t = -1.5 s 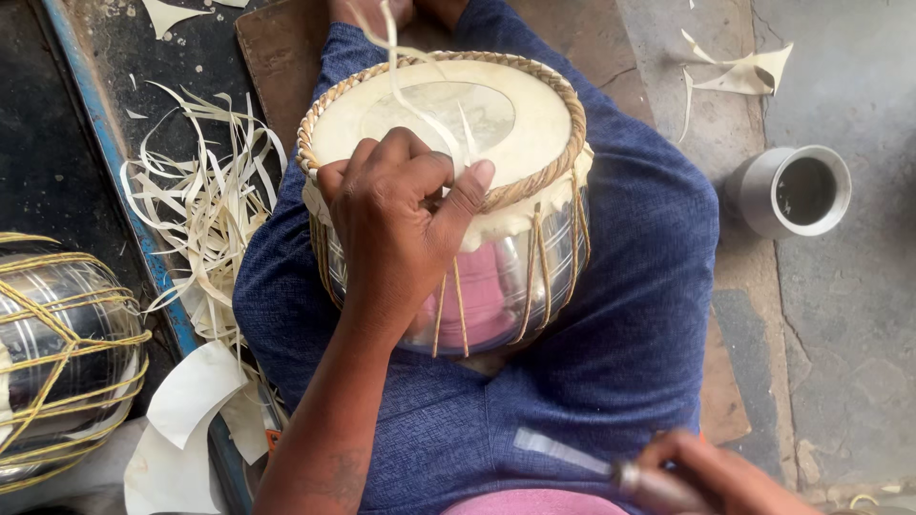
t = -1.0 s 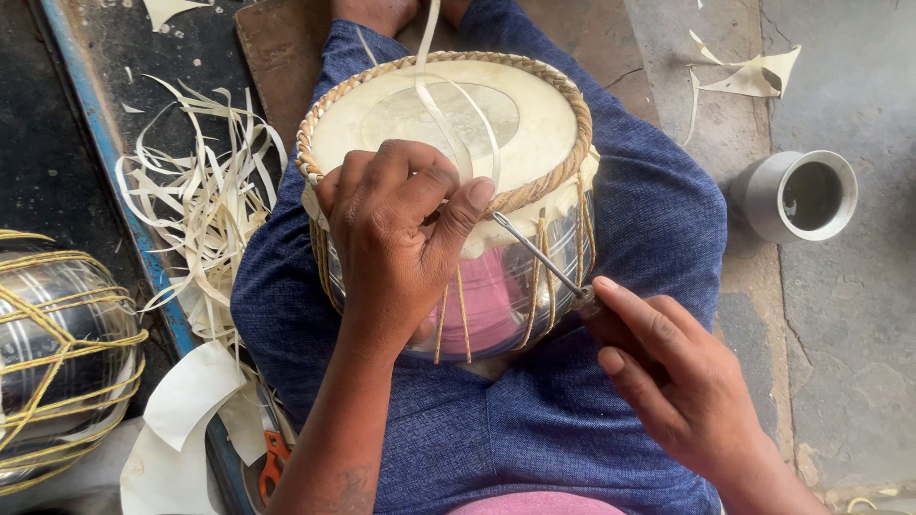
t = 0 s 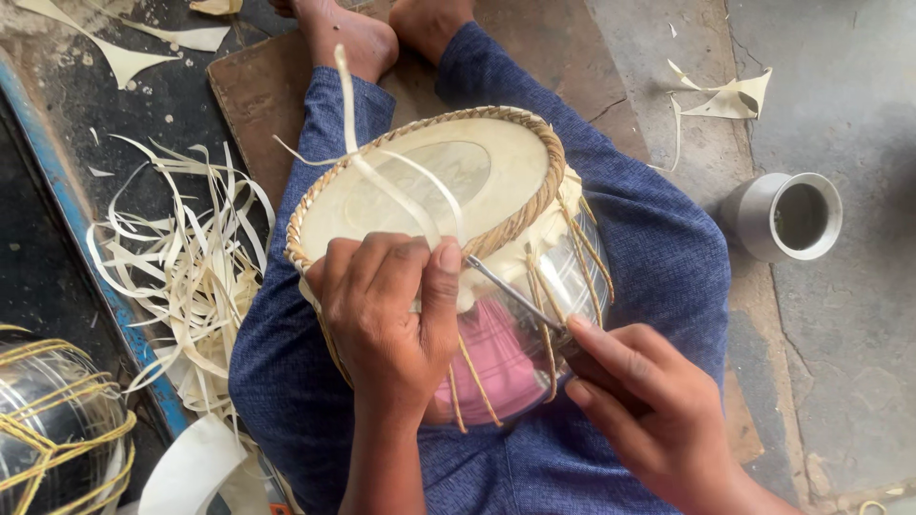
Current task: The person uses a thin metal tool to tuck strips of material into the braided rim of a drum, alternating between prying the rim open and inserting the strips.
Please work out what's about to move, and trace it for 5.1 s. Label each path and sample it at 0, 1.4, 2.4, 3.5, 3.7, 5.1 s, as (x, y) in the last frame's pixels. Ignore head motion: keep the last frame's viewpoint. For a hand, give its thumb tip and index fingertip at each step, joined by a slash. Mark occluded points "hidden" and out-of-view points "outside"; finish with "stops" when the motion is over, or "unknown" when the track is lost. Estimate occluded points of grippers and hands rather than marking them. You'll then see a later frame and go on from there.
steel drum with braided rim: (451, 257) (499, 253) (498, 249) (508, 253) (483, 254) (439, 225)
wooden-handled metal awl: (568, 340) (534, 385) (545, 365) (547, 371) (548, 372) (538, 391)
wide cream hide strip: (358, 160) (396, 248) (517, 370) (493, 367) (439, 327) (427, 297)
left hand: (456, 243)/(437, 264) (463, 304)/(446, 324) (487, 326)/(485, 310) (527, 351)/(520, 329) (480, 332)/(471, 317) (463, 310)/(454, 301)
right hand: (580, 388)/(578, 316) (535, 419)/(508, 340) (557, 408)/(543, 398) (543, 358)/(556, 276) (549, 397)/(564, 341) (500, 332)/(514, 302)

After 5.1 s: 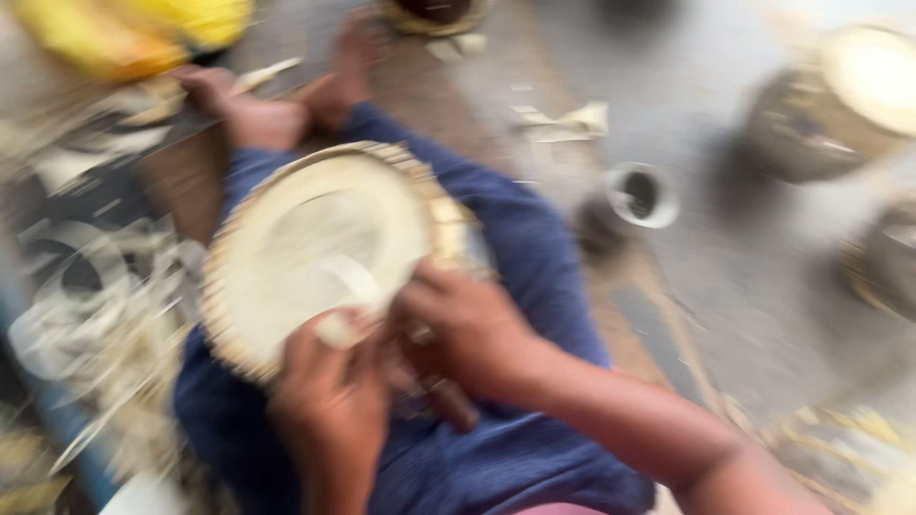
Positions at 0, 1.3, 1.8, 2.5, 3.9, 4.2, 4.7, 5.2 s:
steel drum with braided rim: (341, 272) (390, 245) (349, 313) (359, 309) (374, 302) (363, 302) stops
wooden-handled metal awl: (441, 393) (441, 393) (441, 393) (441, 393) (498, 356) (488, 357) (476, 351) (435, 343)
wide cream hide strip: (336, 329) hidden (362, 326) (406, 353) (444, 402) stops
left hand: (371, 336)/(361, 330) (385, 248)/(380, 240) (368, 343)/(341, 329) (378, 349)/(371, 341) (425, 323)/(375, 295) (430, 317)/(366, 291) (409, 301)/(354, 289) (409, 305)/(373, 302)

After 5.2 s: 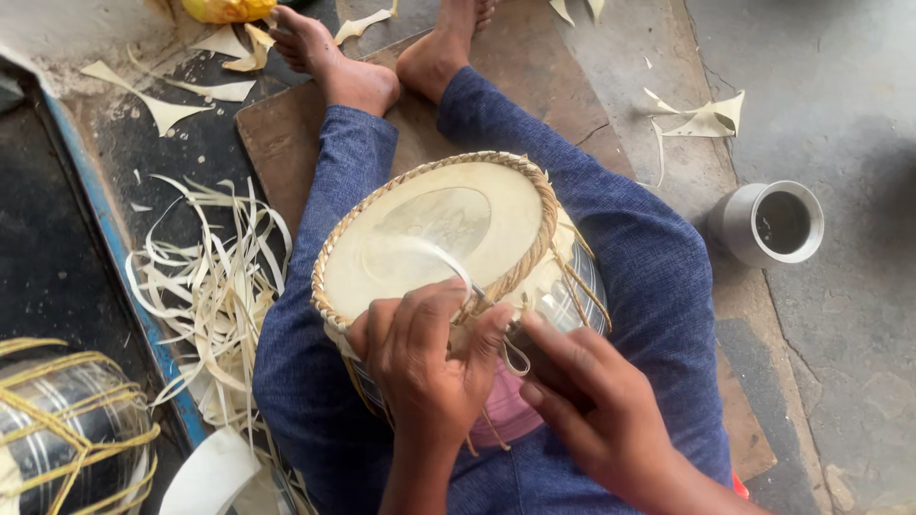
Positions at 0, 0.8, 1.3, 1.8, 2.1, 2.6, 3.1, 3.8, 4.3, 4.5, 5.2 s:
steel drum with braided rim: (458, 286) (474, 288) (466, 277) (451, 280) (454, 278) (447, 278) (419, 287) (412, 296) (410, 276) (408, 277) (434, 280)
wooden-handled metal awl: (524, 343) (531, 364) (541, 400) (541, 400) (541, 400) (541, 400) (541, 400) (541, 400) (528, 383) (535, 417) outside
thin cream hide strip: (441, 255) (441, 255) (566, 477) (504, 371) (504, 359) (467, 379) (446, 356) (454, 344) (461, 375) (454, 340) (462, 349)
left hand: (508, 302)/(465, 288) (501, 313)/(479, 305) (514, 385)/(520, 371) (470, 349)/(458, 361) (499, 374)/(493, 357) (504, 364)/(493, 353) (486, 349)/(465, 346) (505, 349)/(483, 339) (505, 356)/(489, 340) (492, 348)/(480, 312) (448, 270)/(447, 259)
right hand: (540, 391)/(538, 313) (535, 433)/(539, 355) (546, 404)/(531, 413) (542, 389)/(531, 375) (528, 371)/(503, 343) (539, 393)/(467, 360) (538, 330)/(513, 298) (526, 327)/(528, 320) (534, 396)/(546, 357) (532, 441)/(524, 363) outside/(602, 500)

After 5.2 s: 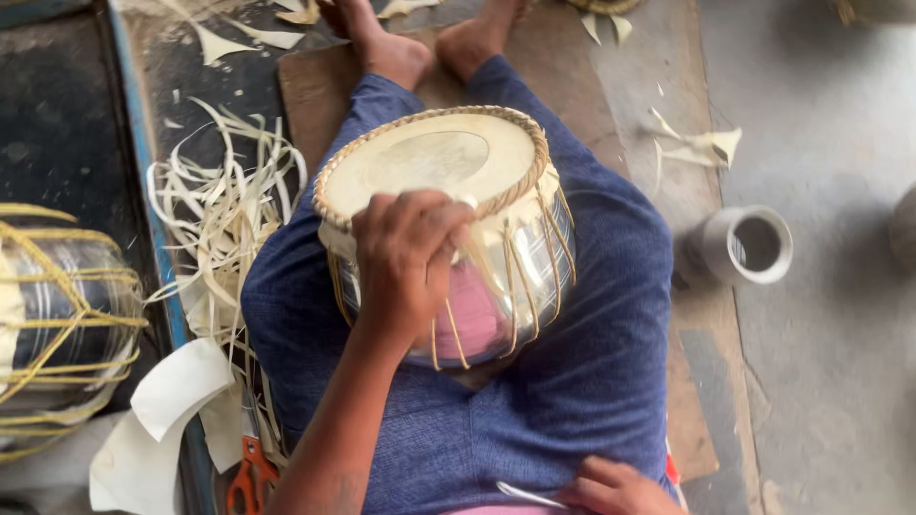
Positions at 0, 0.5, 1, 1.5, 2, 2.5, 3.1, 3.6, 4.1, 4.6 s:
steel drum with braided rim: (447, 229) (445, 250) (452, 229) (464, 225) (467, 229) (469, 232) (446, 237) (443, 218) (415, 219) (393, 223)
wooden-handled metal awl: (558, 502) (553, 513) (553, 513) outside outside outside (697, 394) (734, 246) (650, 266) (522, 297)
thin cream hide strip: (475, 256) (464, 262) (497, 300) (488, 420) stops
left hand: (460, 223)/(461, 213) (469, 272)/(468, 243) (467, 268)/(477, 252) (449, 251)/(441, 241) unknown
right hand: (570, 512)/(556, 488) (471, 296)/(496, 297) (511, 322)/(535, 332) (663, 408)/(657, 424) outside outside (712, 414)/(714, 393) (739, 255)/(753, 239) (651, 242)/(653, 241) (555, 222)/(555, 233)

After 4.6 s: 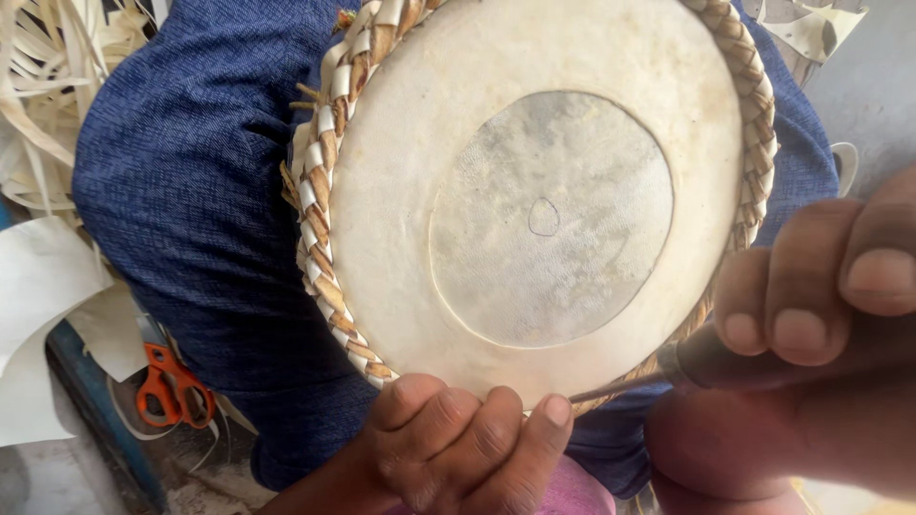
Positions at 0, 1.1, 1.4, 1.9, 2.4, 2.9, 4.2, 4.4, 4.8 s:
steel drum with braided rim: (532, 193) (533, 207) (534, 230) (581, 232) (563, 244) (574, 224) stops
wooden-handled metal awl: (708, 358) outside outside outside (701, 506) (703, 467) (688, 367) stops
wide cream hide strip: (527, 424) (527, 424) (527, 424) (527, 424) (527, 424) (527, 424) (494, 436) stops
thin cream hide strip: (544, 411) (544, 411) (544, 411) (544, 411) (544, 411) (544, 411) (543, 442) (543, 447) (551, 427)
left hand: (549, 443)/(557, 402) (519, 409)/(533, 406) (524, 421)/(543, 415) (526, 432)/(548, 425) (518, 443)/(521, 426) (516, 451)/(506, 432) (508, 423)/(472, 447) (490, 413)/(462, 435) (496, 410)/(475, 420)
right hand: outside/(890, 325) (645, 425)/(615, 460) (695, 340)/(609, 379) (576, 483)/outside outside/(893, 436) outside/(867, 367) (535, 445)/(538, 435) (557, 436)/(553, 422) (554, 435)/(553, 420)

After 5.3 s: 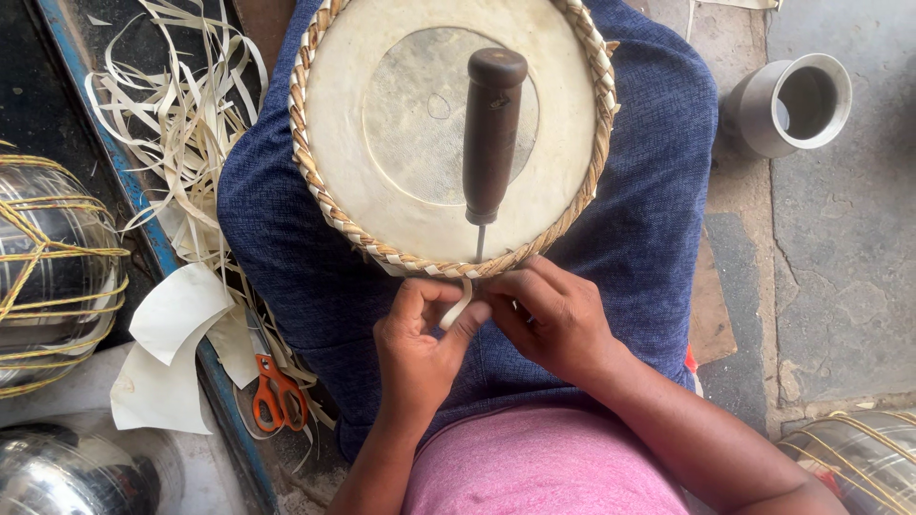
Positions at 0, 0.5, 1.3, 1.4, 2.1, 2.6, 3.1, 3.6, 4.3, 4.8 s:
steel drum with braided rim: (452, 126) (452, 126) (464, 110) (466, 100) (444, 86) (444, 86) (444, 86) (440, 104) (447, 119) (452, 116)
wooden-handled metal awl: (490, 143) (490, 143) outside outside (574, 41) (863, 87) (760, 200) stops
wide cream hide strip: (458, 305) (464, 302) (478, 238) (478, 238) (478, 238) (478, 238) (478, 238) (526, 209) (532, 248) (501, 243)
left hand: (484, 309)/(456, 296) (467, 290)/(457, 284) (474, 253)/(478, 236) (444, 251)/(447, 229) outside (276, 18)/(264, 1) (272, 204)/(255, 188) (464, 268)/(438, 246) (481, 287)/(458, 274) (483, 282)/(456, 268)
right hand: (489, 299)/(495, 284) (501, 290)/(509, 281) outside outside (570, 99)/(568, 38) (796, 139)/(851, 81) (731, 168)/(743, 145) (475, 231)/(480, 226) (535, 270)/(560, 257) (518, 346)/(526, 337)

